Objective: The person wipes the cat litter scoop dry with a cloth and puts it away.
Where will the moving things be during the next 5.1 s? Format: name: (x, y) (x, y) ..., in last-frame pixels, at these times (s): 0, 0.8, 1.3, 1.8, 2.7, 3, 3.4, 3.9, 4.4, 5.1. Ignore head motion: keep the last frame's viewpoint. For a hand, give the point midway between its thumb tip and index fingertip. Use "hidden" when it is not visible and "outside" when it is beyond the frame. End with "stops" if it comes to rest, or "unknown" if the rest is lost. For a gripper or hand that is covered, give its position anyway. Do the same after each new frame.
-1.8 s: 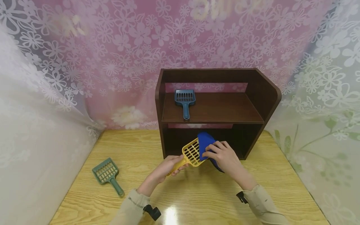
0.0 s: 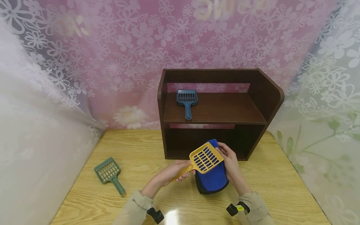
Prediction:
yellow litter scoop: (201, 162) (197, 169) (202, 170) (207, 171) (196, 158) (194, 154) (195, 153) (195, 148) (195, 147) (197, 152)
blue cloth: (213, 171) (220, 168) (210, 174) (200, 176) (216, 169) (212, 167) (204, 169) (197, 177) (198, 179) (209, 169)
left hand: (198, 165) (192, 171) (195, 171) (200, 172) (192, 162) (191, 158) (194, 158) (194, 155) (195, 155) (196, 159)
right hand: (219, 146) (218, 149) (211, 152) (208, 154) (222, 147) (223, 147) (220, 150) (212, 158) (210, 159) (224, 148)

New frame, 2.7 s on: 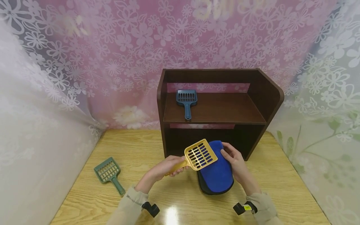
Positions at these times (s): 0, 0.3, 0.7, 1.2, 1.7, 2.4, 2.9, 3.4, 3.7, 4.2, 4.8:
yellow litter scoop: (195, 158) (194, 154) (195, 153) (195, 148) (195, 147) (196, 152) (201, 159) (198, 154) (200, 150) (209, 145) (212, 123)
blue cloth: (216, 169) (212, 168) (203, 169) (197, 177) (198, 179) (208, 169) (216, 167) (225, 166) (227, 171) (230, 173) (229, 175)
left hand: (191, 162) (191, 158) (194, 158) (194, 155) (195, 155) (195, 159) (198, 163) (196, 158) (198, 156) (206, 149) (210, 129)
right hand: (222, 147) (222, 147) (219, 150) (212, 158) (209, 159) (223, 148) (226, 144) (227, 145) (226, 150) (226, 153) (225, 154)

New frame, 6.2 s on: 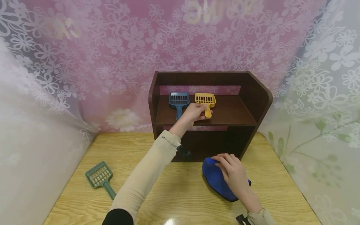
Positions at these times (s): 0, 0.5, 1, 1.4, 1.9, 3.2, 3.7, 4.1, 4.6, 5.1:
green litter scoop: (101, 178) (101, 178) (101, 178) (101, 178) (101, 178) (101, 178) (101, 178) (101, 177) (98, 178) (111, 174)
blue cloth: (220, 179) (220, 179) (218, 179) (216, 179) (216, 179) (213, 178) stops
left hand: (211, 107) (214, 110) (208, 104) (193, 105) (171, 120) (111, 173) (107, 188) (110, 184) (105, 183) (116, 179)
right hand: (217, 160) (216, 161) (215, 160) (214, 160) (214, 159) (210, 160) stops

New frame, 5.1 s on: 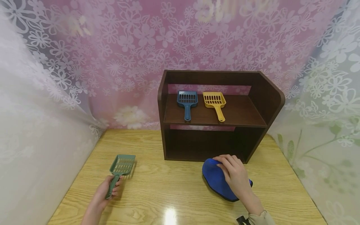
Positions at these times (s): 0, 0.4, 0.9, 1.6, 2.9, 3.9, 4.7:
green litter scoop: (120, 170) (134, 169) (150, 172) (169, 167) (192, 165) stops
blue cloth: (220, 179) (221, 179) (222, 179) (223, 177) (210, 151) (214, 150) (215, 148)
left hand: (123, 175) (135, 176) (150, 179) (168, 173) (194, 170) (198, 167) (197, 168)
right hand: (219, 161) (220, 161) (220, 160) (224, 157) (200, 158) (200, 159) (203, 156)

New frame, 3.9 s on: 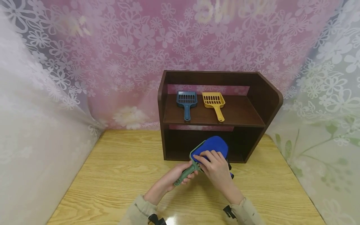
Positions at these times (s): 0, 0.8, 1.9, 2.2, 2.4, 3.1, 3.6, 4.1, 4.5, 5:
green litter scoop: (195, 164) (195, 162) (191, 159) (192, 158) (192, 157) (197, 158) (202, 166) (196, 159) (199, 167) (196, 169)
blue cloth: (213, 150) (214, 147) (210, 149) (217, 156) (222, 170) (215, 175) (211, 172) (215, 176) (219, 175) (220, 170)
left hand: (198, 167) (196, 168) (192, 164) (191, 164) (190, 163) (193, 164) (197, 171) (193, 165) (193, 171) (191, 173)
right hand: (199, 159) (202, 155) (211, 157) (221, 151) (223, 148) (223, 150) (218, 148) (220, 152) (222, 151) (220, 149)

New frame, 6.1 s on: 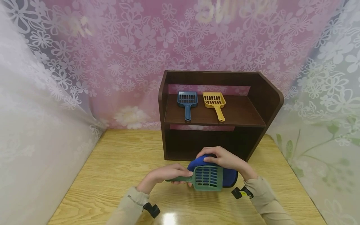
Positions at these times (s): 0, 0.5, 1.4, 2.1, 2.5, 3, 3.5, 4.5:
green litter scoop: (201, 179) (202, 177) (194, 159) (192, 151) (188, 146) (191, 148) (195, 154) (197, 153)
blue cloth: (214, 171) (214, 169) (218, 168) (205, 165) (198, 175) (201, 173) (212, 164) (231, 166)
left hand: (195, 179) (196, 177) (190, 165) (190, 157) (188, 152) (190, 156) (194, 162) (194, 160)
right hand: (203, 159) (205, 157) (219, 146) (219, 146) (207, 155) (213, 152) (226, 144) (234, 147)

